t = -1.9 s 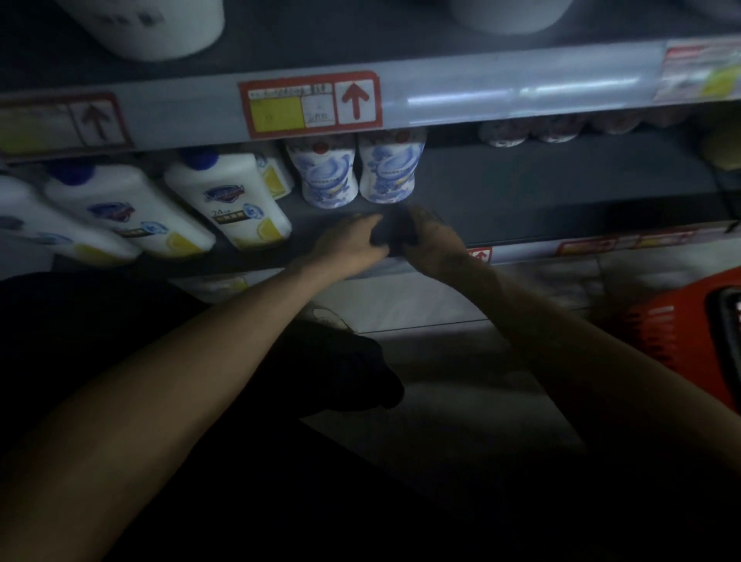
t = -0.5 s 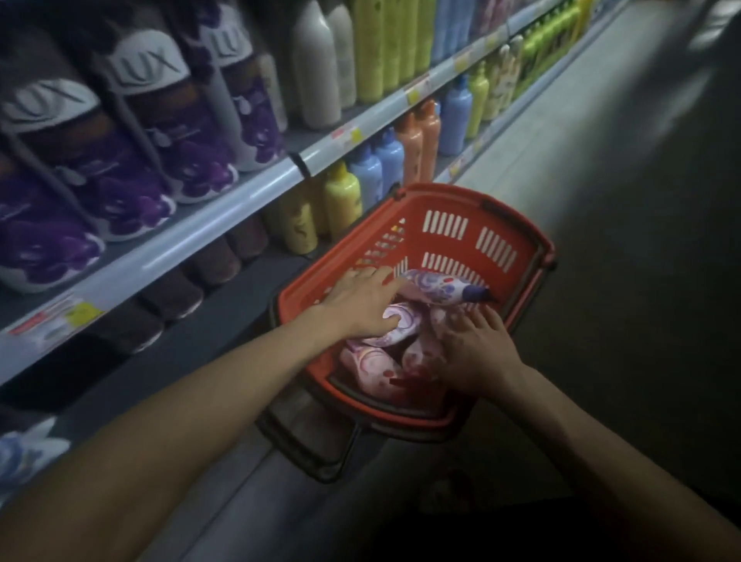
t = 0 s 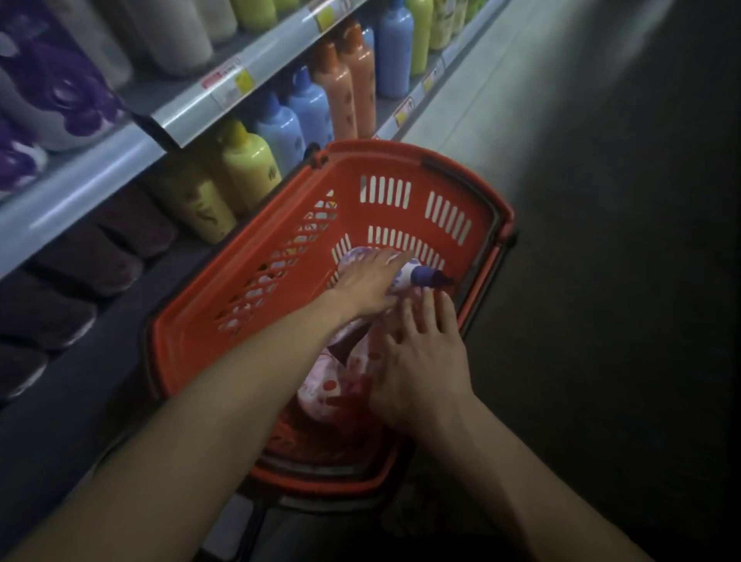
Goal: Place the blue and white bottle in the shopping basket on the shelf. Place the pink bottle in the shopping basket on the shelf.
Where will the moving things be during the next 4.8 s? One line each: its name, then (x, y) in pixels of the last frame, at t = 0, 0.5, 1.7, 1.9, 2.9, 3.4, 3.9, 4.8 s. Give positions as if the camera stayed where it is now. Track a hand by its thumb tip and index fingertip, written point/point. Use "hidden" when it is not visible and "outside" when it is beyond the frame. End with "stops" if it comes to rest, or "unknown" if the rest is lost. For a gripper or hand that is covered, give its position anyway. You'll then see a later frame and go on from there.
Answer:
blue and white pump bottle: (388, 269) (361, 253) outside outside outside outside outside outside
left hand: (402, 297)/(407, 251) (368, 266)/(358, 245) outside outside outside outside outside outside
right hand: (366, 359)/(388, 300) (369, 363)/(386, 318) outside outside outside outside outside outside

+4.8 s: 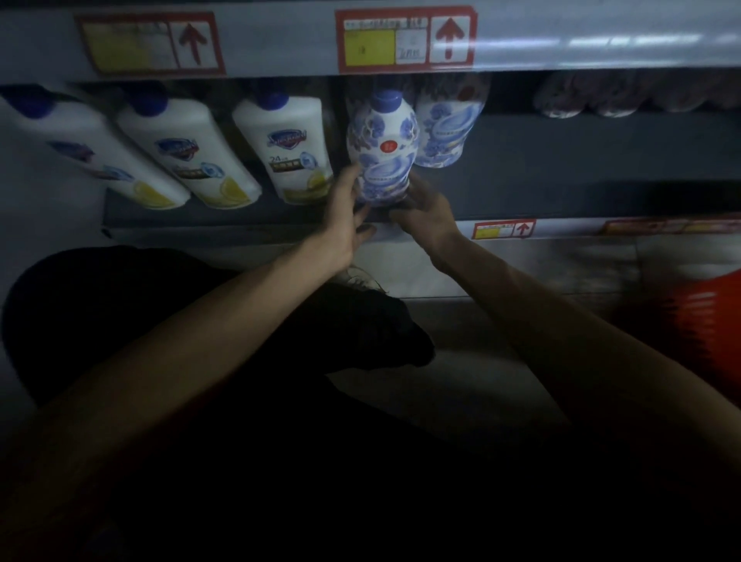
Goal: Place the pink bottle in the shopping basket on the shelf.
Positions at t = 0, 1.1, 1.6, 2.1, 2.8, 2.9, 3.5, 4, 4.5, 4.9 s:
left hand: (365, 169)/(375, 176) outside outside outside outside outside outside outside outside outside
right hand: (398, 228)/(395, 187) outside outside outside outside outside outside outside outside outside

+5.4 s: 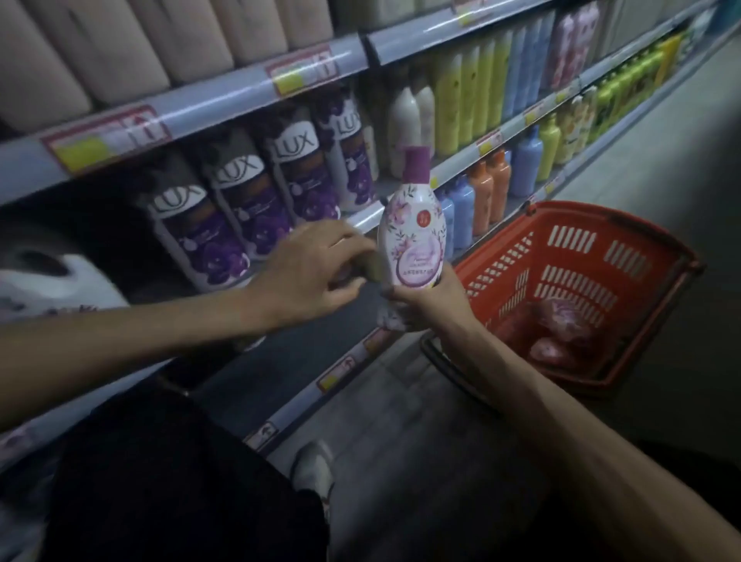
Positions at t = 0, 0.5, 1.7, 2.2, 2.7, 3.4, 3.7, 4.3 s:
floral bottle with purple pump: (413, 238) (337, 346) (291, 329) (293, 320) stops
left hand: (361, 279)/(373, 246) (344, 368)/(328, 340) (290, 342)/(283, 334) (282, 336)/(291, 331) (281, 331)/(290, 326) (298, 354)/(296, 343) (321, 342)/(322, 316) (469, 318)/(479, 282)
right hand: (383, 296)/(398, 279) (321, 406)/(345, 351) (308, 355)/(302, 331) (302, 348)/(298, 334) (297, 339)/(293, 324) (323, 354)/(328, 313) (341, 347)/(343, 288) (533, 340)/(552, 289)

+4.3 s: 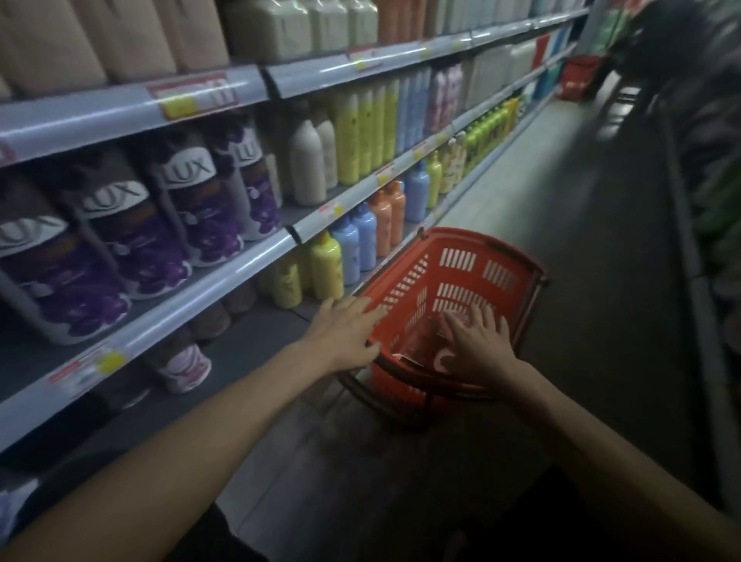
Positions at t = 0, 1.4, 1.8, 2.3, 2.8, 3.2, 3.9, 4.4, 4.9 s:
floral bottle with purple pump: hidden (463, 323) (467, 297) (450, 306) (432, 256) (374, 245) (267, 355) (188, 435) (125, 420)
left hand: (381, 343)/(387, 307) (451, 337)/(471, 316) (475, 308)/(461, 288) (461, 305)/(444, 297) (446, 258)/(425, 249) (398, 248)/(377, 248) (262, 342)/(262, 320) (205, 448)/(181, 420) (140, 432)/(111, 418)
right hand: (437, 356)/(447, 308) (465, 350)/(471, 360) (464, 348)/(474, 363) (464, 346)/(469, 354) (438, 301)/(465, 266) (363, 292)/(391, 252) (256, 372)/(277, 325) (188, 453)/(224, 417) (134, 436)/(151, 398)

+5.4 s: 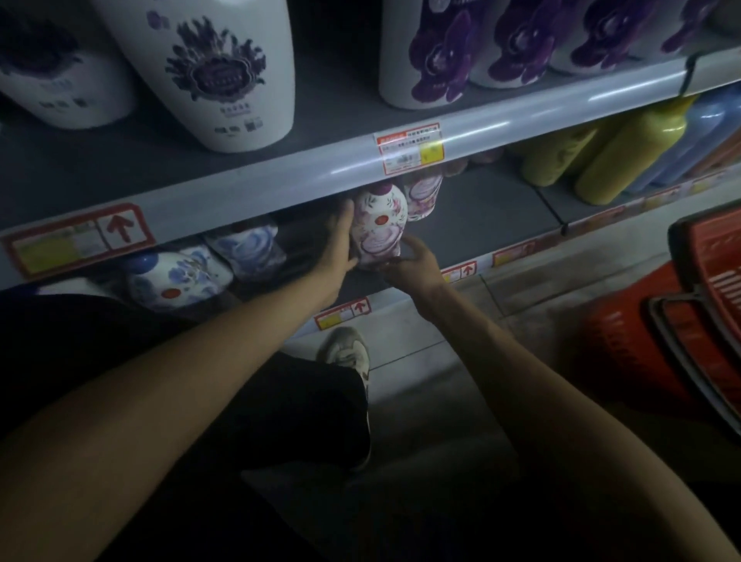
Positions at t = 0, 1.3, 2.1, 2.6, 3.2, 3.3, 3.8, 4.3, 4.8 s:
floral bottle with purple pump: (379, 221) (370, 203) stops
pink bottle with pink pump: (737, 363) (737, 363) (737, 363) (737, 363) (737, 363) (737, 363) (737, 363) outside outside
left hand: (357, 203)/(353, 212) (341, 207)/(366, 214) (455, 289)/(450, 223) (700, 305)/outside outside outside (734, 380)/(740, 371) outside outside
right hand: (379, 273)/(394, 246) (379, 243)/(386, 224) (467, 284)/(496, 209) outside outside outside outside outside outside

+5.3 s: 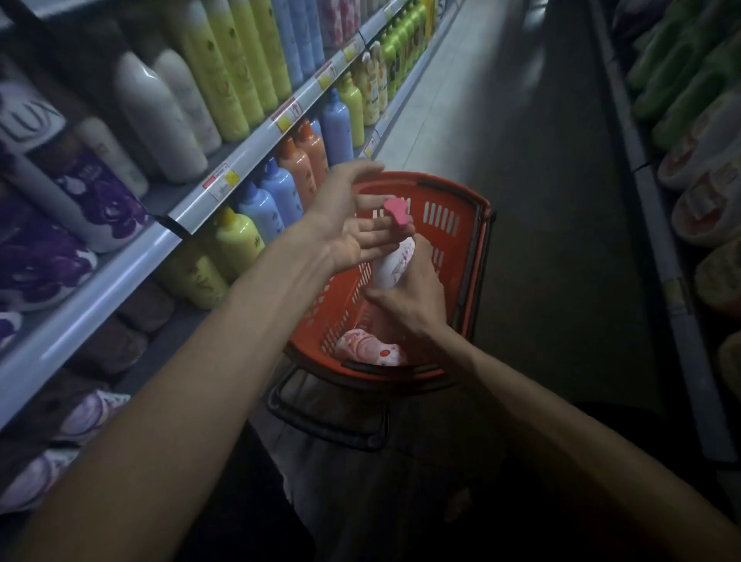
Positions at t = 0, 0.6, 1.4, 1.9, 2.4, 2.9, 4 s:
pink bottle with pink pump: (390, 269) (321, 274) (213, 401) (200, 367) (181, 343) (176, 327) (169, 312)
left hand: (389, 173)/(404, 207) (202, 210)/(256, 219) (194, 368)/(185, 349) (183, 345)/(166, 347) (165, 327)/(150, 328) (176, 344)/(153, 341) (162, 329)/(177, 324)
right hand: (361, 289)/(402, 242) (279, 285)/(319, 231) (188, 417)/(177, 388) (168, 433)/(210, 382) (154, 386)/(190, 345) (169, 363)/(196, 329) (171, 346)/(176, 319)

